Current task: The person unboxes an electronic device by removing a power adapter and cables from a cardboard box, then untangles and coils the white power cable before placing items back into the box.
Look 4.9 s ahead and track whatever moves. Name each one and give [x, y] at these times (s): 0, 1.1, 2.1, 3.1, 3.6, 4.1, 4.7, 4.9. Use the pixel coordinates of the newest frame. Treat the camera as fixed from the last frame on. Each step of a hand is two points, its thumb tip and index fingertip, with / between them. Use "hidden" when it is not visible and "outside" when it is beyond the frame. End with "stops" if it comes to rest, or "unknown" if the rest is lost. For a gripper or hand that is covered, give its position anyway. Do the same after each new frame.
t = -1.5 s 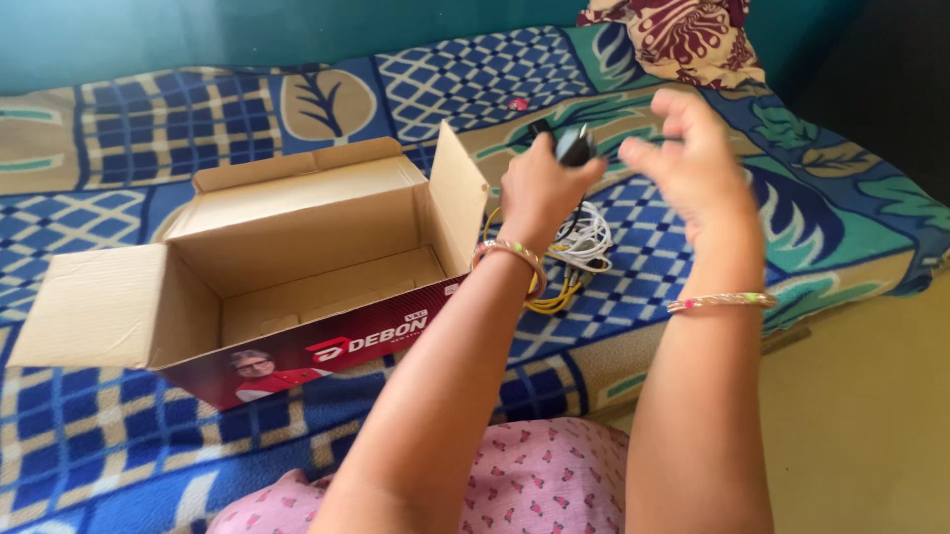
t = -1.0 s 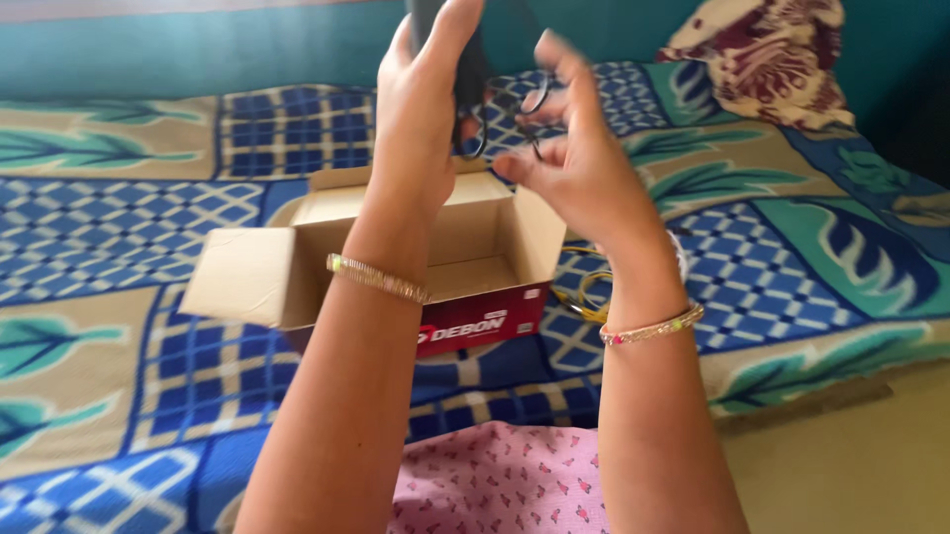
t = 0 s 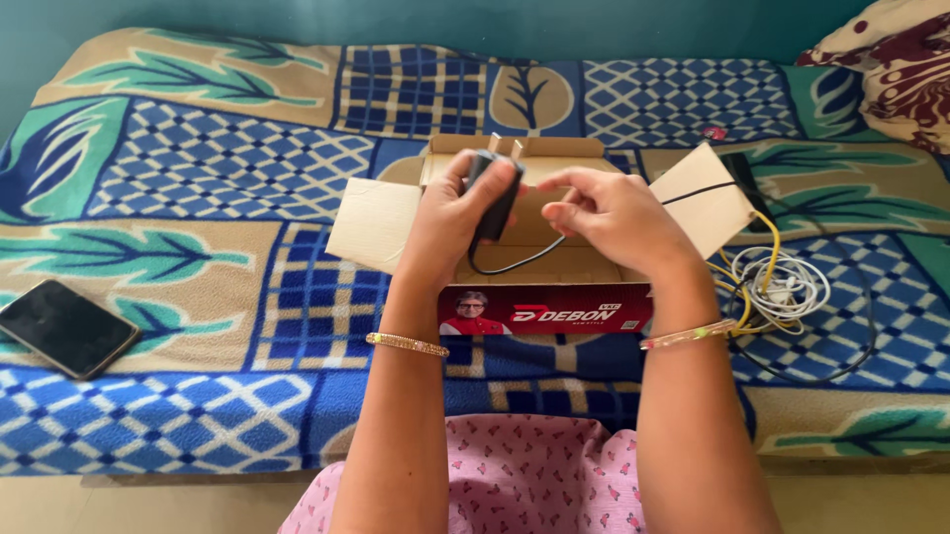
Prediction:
black power adapter with cord: [493, 193] [518, 220] [443, 173] [508, 239] [472, 168] [456, 194] [491, 217] [490, 194]
left hand: [502, 161]/[506, 172] [546, 191]/[528, 219] [396, 151]/[443, 152] [538, 207]/[516, 244] [445, 129]/[478, 147] [449, 173]/[474, 188] [517, 201]/[511, 219] [492, 162]/[508, 182]
right hand: [543, 211]/[545, 181] [549, 160]/[563, 165] [511, 248]/[470, 210] [562, 190]/[572, 175] [499, 197]/[488, 171] [529, 250]/[541, 258] [574, 181]/[562, 169] [523, 202]/[525, 173]

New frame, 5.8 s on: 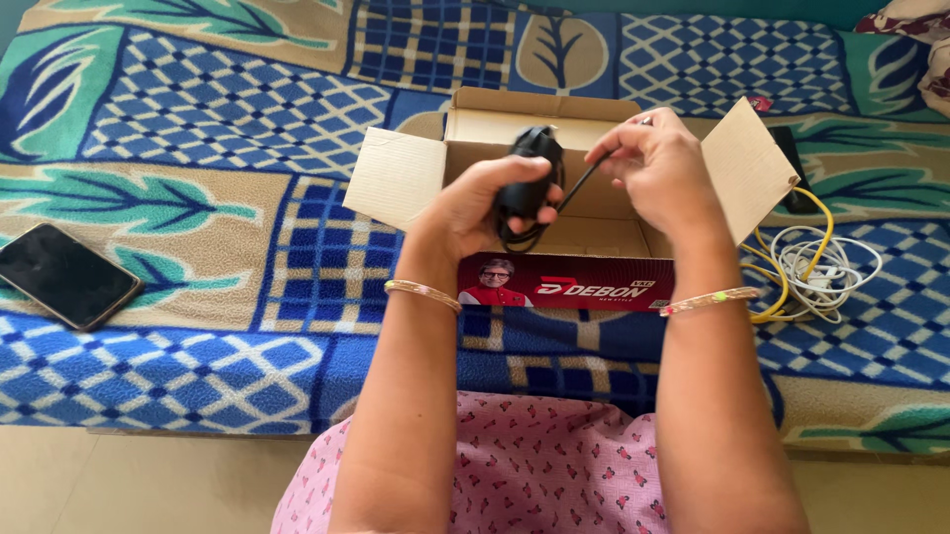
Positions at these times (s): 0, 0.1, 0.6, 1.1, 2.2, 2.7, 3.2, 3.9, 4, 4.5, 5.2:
black power adapter with cord: [528, 178] [541, 187] [534, 176] [512, 196] [489, 227] [501, 244] [497, 240] [505, 246] [505, 246] [500, 239] [496, 221]
left hand: [539, 161]/[549, 172] [559, 173]/[560, 185] [551, 147]/[555, 157] [490, 132]/[486, 162] [411, 146]/[450, 117] [491, 206]/[489, 215] [485, 186]/[486, 202] [482, 225]/[476, 216] [485, 224]/[469, 207] [482, 218]/[471, 205] [482, 213]/[467, 202]
right hand: [604, 165]/[597, 156] [598, 153]/[591, 148] [574, 126]/[578, 123] [522, 163]/[530, 144] [472, 216]/[465, 224] [492, 216]/[507, 216] [499, 218]/[499, 226] [514, 228]/[517, 236] [510, 220]/[510, 231] [497, 208]/[493, 216] [503, 214]/[488, 213]

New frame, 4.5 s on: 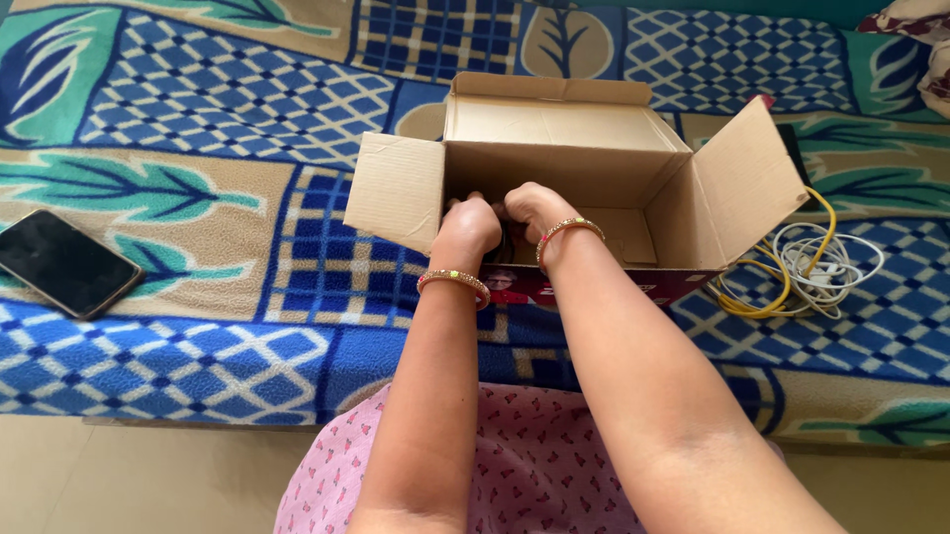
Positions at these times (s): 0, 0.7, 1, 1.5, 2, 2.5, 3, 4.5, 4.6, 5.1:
black power adapter with cord: [506, 237] [502, 220] [501, 211] [498, 229] [486, 229] stops
red Debon cardboard box: [570, 217] [570, 217] [570, 217] [570, 217] [574, 224] [563, 223] [563, 218] [527, 213] stops
loose white cable: [842, 277] [842, 277] [842, 277] [842, 277] [842, 277] [842, 277] [842, 277] [842, 277] [842, 277] [818, 284]
left hand: [489, 216]/[477, 202] [488, 211]/[473, 200] [497, 216]/[467, 190] [484, 218]/[480, 201] [500, 171]/[498, 121] [442, 195]/[413, 169] [437, 199]/[434, 175] [852, 248]/[891, 230] [870, 255]/[874, 251] [793, 279]/[772, 235]
right hand: [503, 206]/[498, 214] [510, 212]/[494, 211] [509, 197]/[508, 195] [499, 204]/[517, 208] [513, 185]/[528, 179] [676, 219]/[722, 182] [681, 219]/[682, 205] [920, 275]/[925, 265] [909, 269]/[911, 257] [851, 279]/[858, 268]

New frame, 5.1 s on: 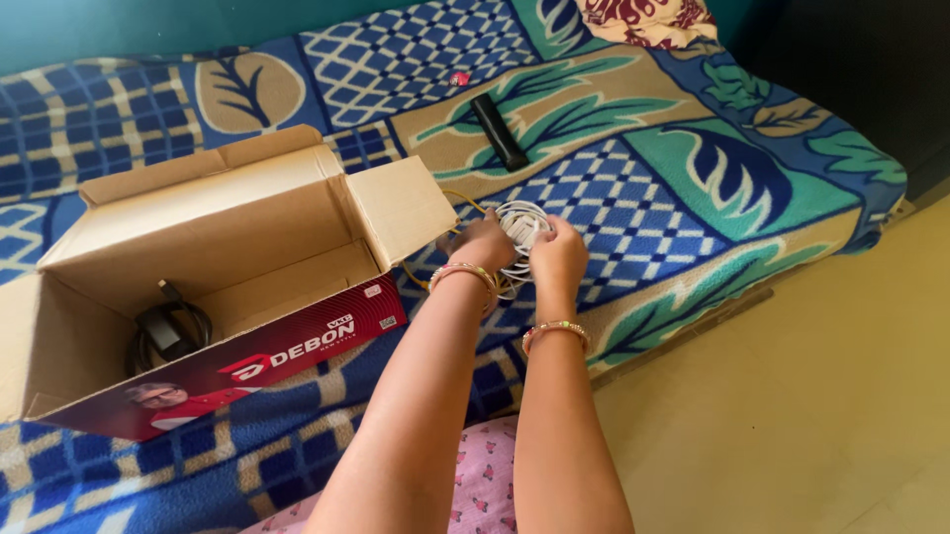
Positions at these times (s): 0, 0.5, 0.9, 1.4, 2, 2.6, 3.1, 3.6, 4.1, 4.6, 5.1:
white charger with cable: [522, 231] [528, 230] [520, 224] [552, 217] [561, 194] [473, 81] [480, 11] [406, 13] [511, 148] [133, 59] [239, 180]
loose white cable: [522, 245] [525, 245] [518, 244] [555, 224] [582, 228] [552, 235] [542, 245] [616, 207] [567, 289] stops
left hand: [512, 246]/[487, 212] [522, 221]/[509, 225] [501, 199]/[503, 212] [510, 196]/[513, 179] [574, 195]/[539, 204] [484, 67]/[462, 84] outside/[491, 6] outside [483, 122]/[520, 151] [106, 20]/[146, 47] outside
right hand: [547, 229]/[550, 216] [556, 229]/[552, 221] [506, 251]/[533, 207] [541, 214]/[558, 217] [593, 193]/[566, 201] [541, 247]/[548, 244] [554, 220]/[572, 191] [636, 149]/[645, 146] [609, 152]/[610, 150] [668, 155]/[681, 150] [574, 13]/outside

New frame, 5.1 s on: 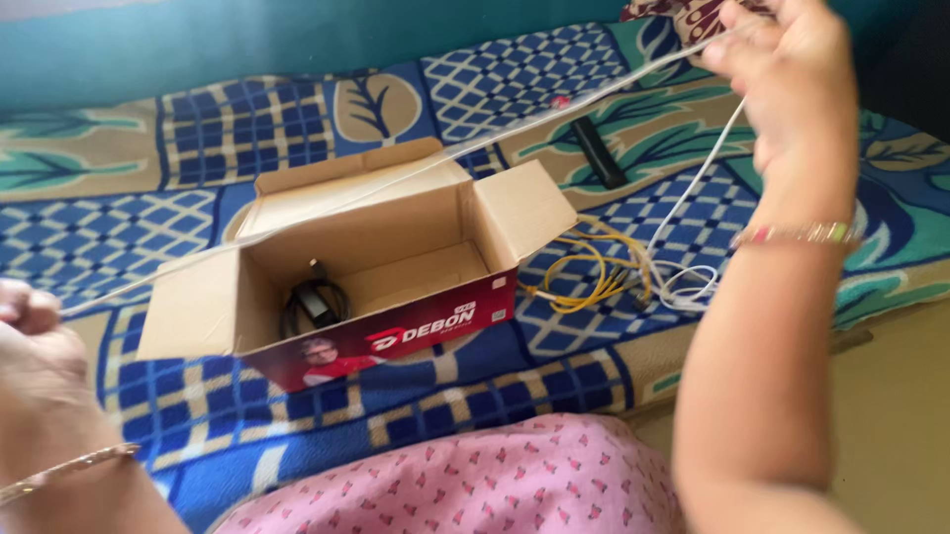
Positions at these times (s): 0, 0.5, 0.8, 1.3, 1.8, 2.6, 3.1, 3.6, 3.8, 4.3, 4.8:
white charger with cable: [401, 181] [118, 236] [323, 207] [345, 222] [301, 188] [365, 219] [355, 230] [327, 222] [334, 218] [347, 208] [392, 241]
left hand: outside [90, 233]/[147, 225] [287, 213]/[321, 199] [345, 227]/[351, 215] [299, 188]/[312, 181] [379, 218]/[360, 215] [367, 221]/[356, 218] [316, 201]/[330, 211] [318, 194]/[336, 202] [312, 201]/[347, 189] [360, 221]/[398, 231]
right hand: [715, 51]/outside [691, 7]/outside [649, 118]/[645, 106] [369, 222]/[380, 190] [349, 250]/[353, 226] [374, 183]/[389, 183] [383, 184]/[388, 192] [360, 239]/[329, 206] [376, 255]/[341, 213] [400, 263]/[372, 248] [448, 273]/[460, 279]

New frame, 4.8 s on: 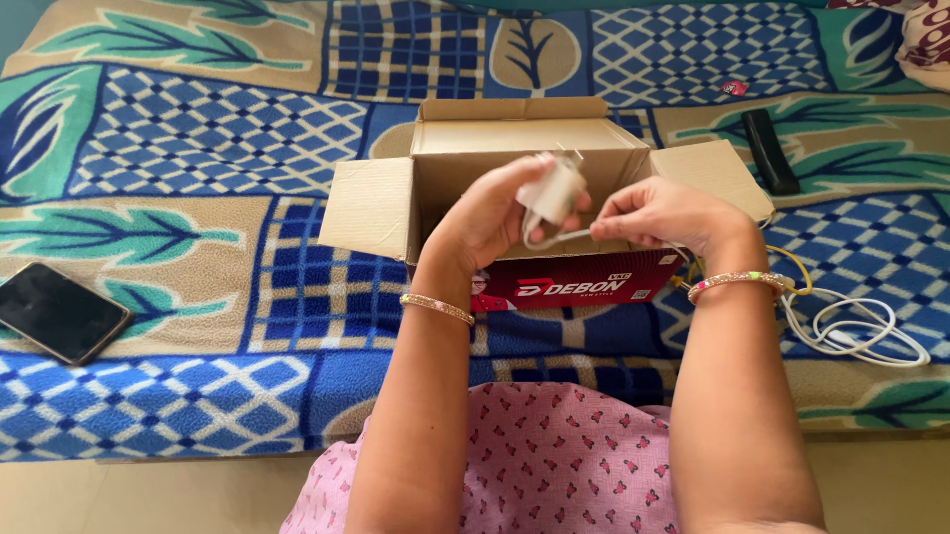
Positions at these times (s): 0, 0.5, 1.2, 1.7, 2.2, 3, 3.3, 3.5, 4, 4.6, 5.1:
white charger with cable: [552, 188] [570, 213] [474, 150] [430, 135] [521, 224] [451, 146] [449, 148] [494, 206] [489, 168] [420, 146] [461, 165]
left hand: [538, 159]/[568, 178] [581, 180]/[583, 196] [476, 132]/[466, 131] [393, 118]/[435, 117] [539, 185]/[537, 200] [417, 125]/[442, 125] [415, 122]/[455, 125] [495, 166]/[513, 175] [494, 136]/[486, 138] [404, 121]/[416, 119] [454, 121]/[462, 133]
right hand: [595, 234]/[601, 244] [665, 193]/[689, 193] [512, 164]/[493, 140] [511, 225]/[475, 204] [561, 206]/[599, 208] [508, 218]/[458, 179] [533, 220]/[506, 206] [563, 192]/[582, 190] [523, 155]/[530, 150] [513, 217]/[483, 206] [569, 125]/[602, 109]

